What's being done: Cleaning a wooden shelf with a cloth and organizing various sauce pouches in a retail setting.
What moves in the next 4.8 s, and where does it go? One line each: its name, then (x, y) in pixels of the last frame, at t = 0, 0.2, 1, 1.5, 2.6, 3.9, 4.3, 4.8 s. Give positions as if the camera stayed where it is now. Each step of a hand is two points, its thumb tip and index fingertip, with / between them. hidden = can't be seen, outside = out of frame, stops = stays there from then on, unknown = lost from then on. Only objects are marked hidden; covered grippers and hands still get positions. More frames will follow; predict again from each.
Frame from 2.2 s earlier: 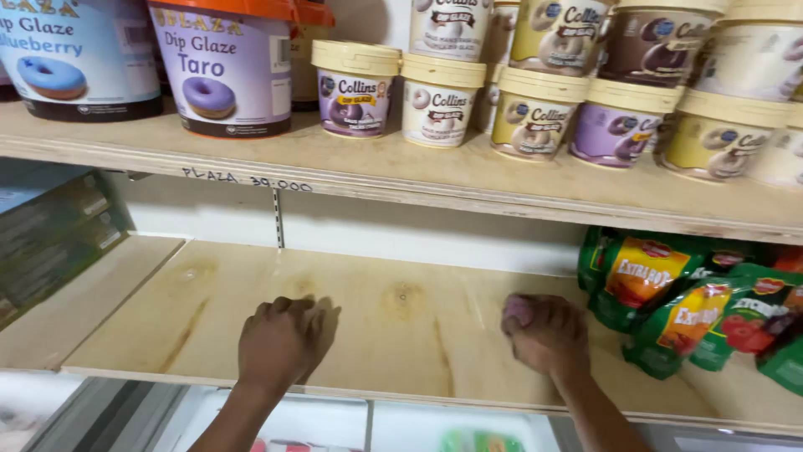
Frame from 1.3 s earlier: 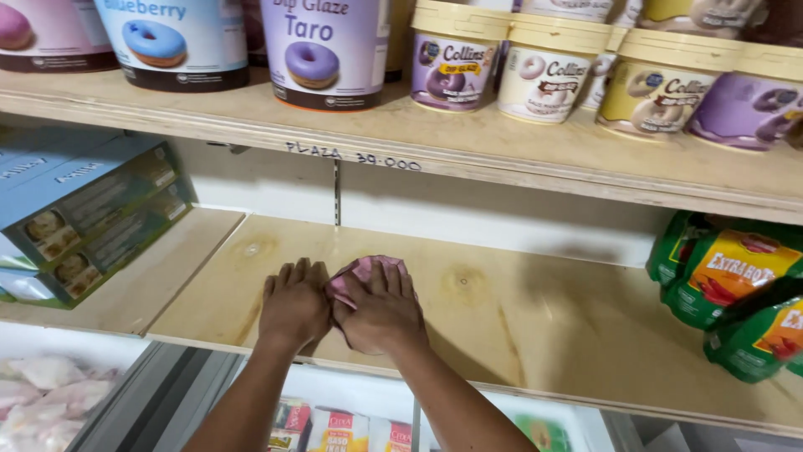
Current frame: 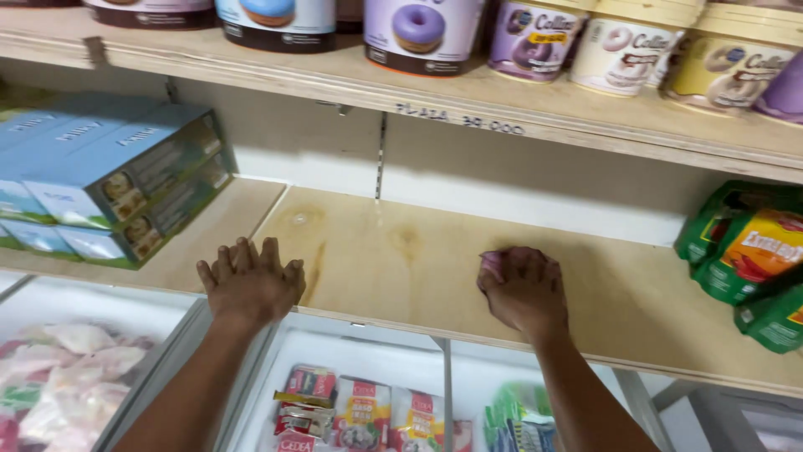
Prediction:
pink cleaning cloth: (504, 266) (425, 245) (549, 245) (489, 237) (526, 244) (573, 308) (581, 304) (604, 293)
green Extra Hot sauce pouch: (778, 319) (778, 319) (778, 319) (778, 319) (778, 319) outside (784, 284) (747, 246)
left hand: (291, 260)/(267, 243) (238, 264)/(228, 251) (233, 274)/(228, 248) (241, 276)/(231, 250) (237, 283)/(231, 256) outside/(755, 290) (755, 287)/(736, 295) (712, 245)/(708, 249)
right hand: (487, 282)/(497, 290) (384, 249)/(400, 232) (527, 233)/(550, 243) (495, 235)/(519, 233) (529, 255)/(527, 232) (613, 320)/(608, 319) (633, 325)/(625, 324) (651, 312)/(638, 313)

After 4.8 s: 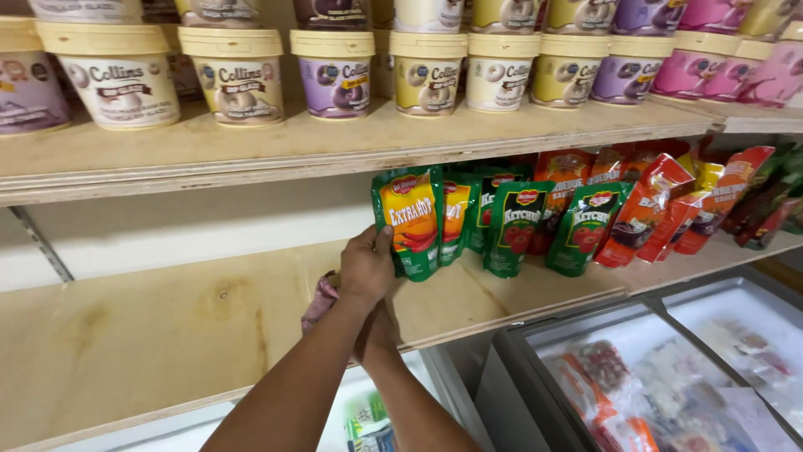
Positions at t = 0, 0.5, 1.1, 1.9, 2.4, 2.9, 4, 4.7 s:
pink cleaning cloth: (322, 303) (320, 300) (110, 263) (187, 352) (132, 382) (64, 328) hidden (101, 269)
green Extra Hot sauce pouch: (410, 222) (159, 288) (57, 376) (60, 336) (64, 354) (135, 310) (66, 350) outside
left hand: (387, 229)/(395, 231) (121, 277)/(147, 294) (33, 354)/(70, 320) outside/(54, 303) (14, 328)/(68, 333) (53, 340)/(112, 354) outside/(74, 378) (58, 352)/outside
right hand: (364, 306)/(362, 308) (340, 288)/(339, 278) (102, 269)/(142, 213) (147, 331)/(141, 333) (126, 312)/(89, 321) (173, 307)/(184, 295) (97, 350)/(102, 336) (85, 317)/(92, 316)

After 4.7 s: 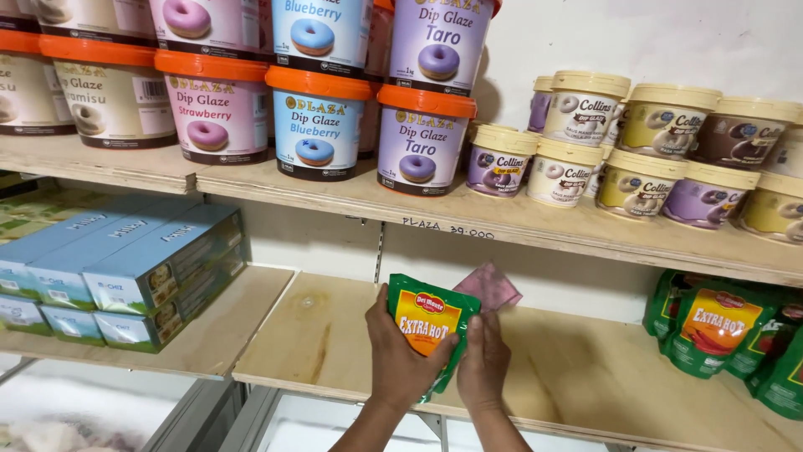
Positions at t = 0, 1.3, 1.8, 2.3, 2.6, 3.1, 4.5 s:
pink cleaning cloth: (487, 290) (388, 335) (392, 347) (392, 338) (389, 338) (393, 336) (395, 334)
green Extra Hot sauce pouch: (428, 331) (289, 275) (314, 265) (313, 261) (317, 252) (321, 248) (324, 249)
left hand: (451, 339)/(384, 289) (312, 304)/(240, 259) (337, 293)/(272, 258) (330, 299)/(288, 277) (333, 292)/(294, 270) (338, 285)/(300, 265) (343, 287)/(294, 262)
right hand: (479, 321)/(460, 320) (396, 372)/(407, 345) (402, 384)/(411, 363) (397, 375)/(409, 360) (397, 376)/(409, 355) stops

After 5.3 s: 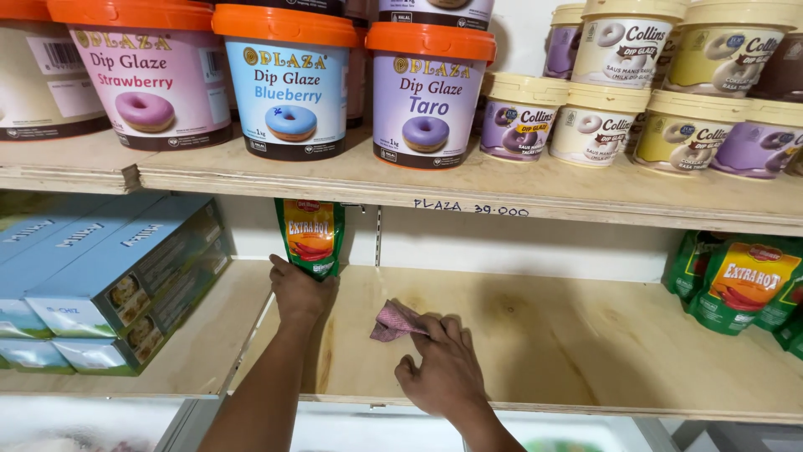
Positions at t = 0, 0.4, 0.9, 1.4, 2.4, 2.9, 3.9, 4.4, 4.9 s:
pink cleaning cloth: (398, 321) (407, 325) (493, 348) (632, 356) (702, 346) (709, 343) (737, 318) (789, 315) (750, 325)
green Extra Hot sauce pouch: (745, 284) (745, 284) (745, 284) (745, 284) (747, 289) (663, 320) (651, 330) (692, 339) (682, 334)
left hand: (333, 277)/(270, 259) (391, 317)/(367, 291) (454, 353)/(427, 339) (558, 352)/(529, 341) (622, 346)/(602, 334) (582, 337)/(573, 320) (589, 301)/(583, 283) (642, 279)/(629, 299) (650, 318)/(619, 326)
right hand: (408, 364)/(417, 336) (408, 362)/(413, 336) (475, 379)/(467, 363) (588, 381)/(574, 362) (703, 312)/(719, 310) (633, 350)/(614, 331) (631, 368)/(610, 338) (653, 334)/(628, 333) (683, 328)/(670, 305)

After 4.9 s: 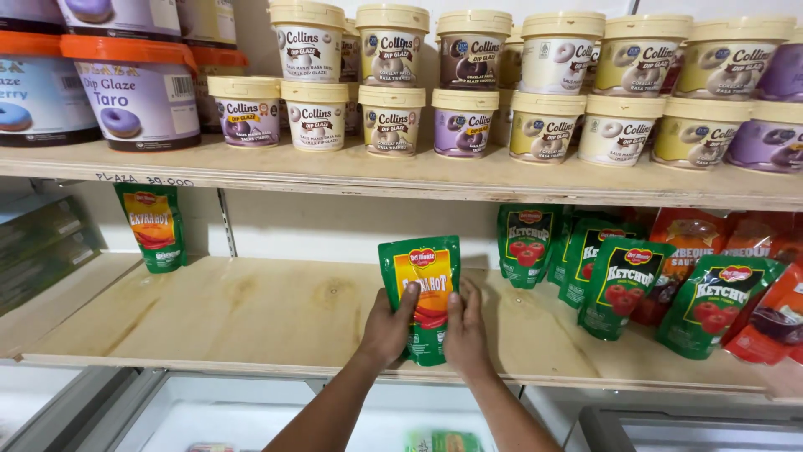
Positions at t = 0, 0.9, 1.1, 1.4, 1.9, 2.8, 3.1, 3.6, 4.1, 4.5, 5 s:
pink cleaning cloth: (377, 270) (365, 290) (378, 318) (402, 337) (375, 341) (362, 337) stops
green Extra Hot sauce pouch: (423, 298) (428, 286) (431, 276) (423, 262) (407, 271) (390, 267) (373, 281) (389, 278) (376, 274) stops
left hand: (412, 287)/(408, 299) (361, 270)/(362, 276) (378, 318)/(374, 303) (383, 313)/(393, 315) (380, 291)/(392, 290) (341, 264)/(362, 267) (342, 264)/(366, 286) (351, 291)/(365, 300) (348, 294)/(362, 298) (342, 299)/(355, 295) (343, 301)/(352, 303)
right hand: (454, 297)/(457, 279) (437, 293)/(434, 289) (439, 284)/(438, 281) (429, 269)/(430, 266) (446, 265)/(424, 263) (401, 305)/(391, 295) (377, 310)/(382, 308) (400, 303)/(397, 296) (375, 317)/(379, 295) (391, 310)/(384, 305) (402, 297)/(396, 296)

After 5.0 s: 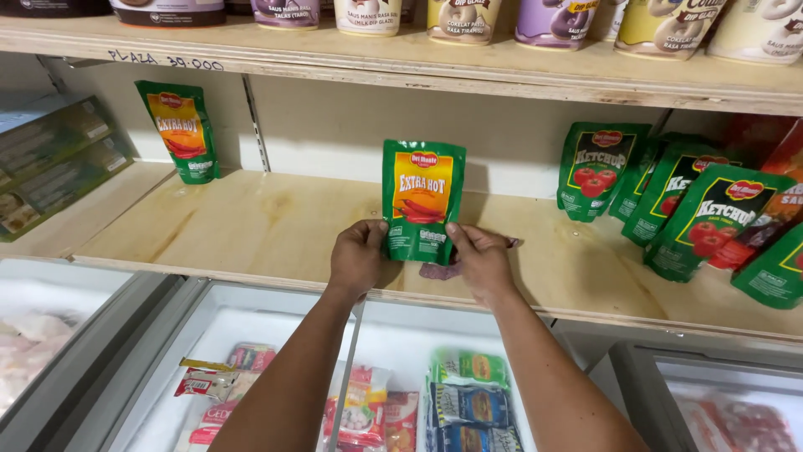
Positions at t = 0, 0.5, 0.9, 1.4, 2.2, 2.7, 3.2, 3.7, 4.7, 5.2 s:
green Extra Hot sauce pouch: (422, 201) (401, 198) (392, 216) (394, 203) (251, 178) (203, 174) (170, 162) (176, 154) (174, 146) (174, 145)
left hand: (382, 228)/(391, 231) (368, 225)/(374, 222) (365, 242)/(359, 207) (413, 255)/(344, 203) (286, 228)/(205, 188) (239, 224)/(158, 182) (206, 208)/(124, 170) (208, 202)/(132, 162) (204, 188)/(133, 152) (203, 192)/(134, 153)
right hand: (447, 227)/(440, 226) (419, 274)/(427, 214) (421, 257)/(415, 233) (424, 266)/(416, 260) (355, 268)/(349, 257) (354, 240)/(358, 242) (316, 247)/(323, 259) (225, 262)/(228, 255) stops

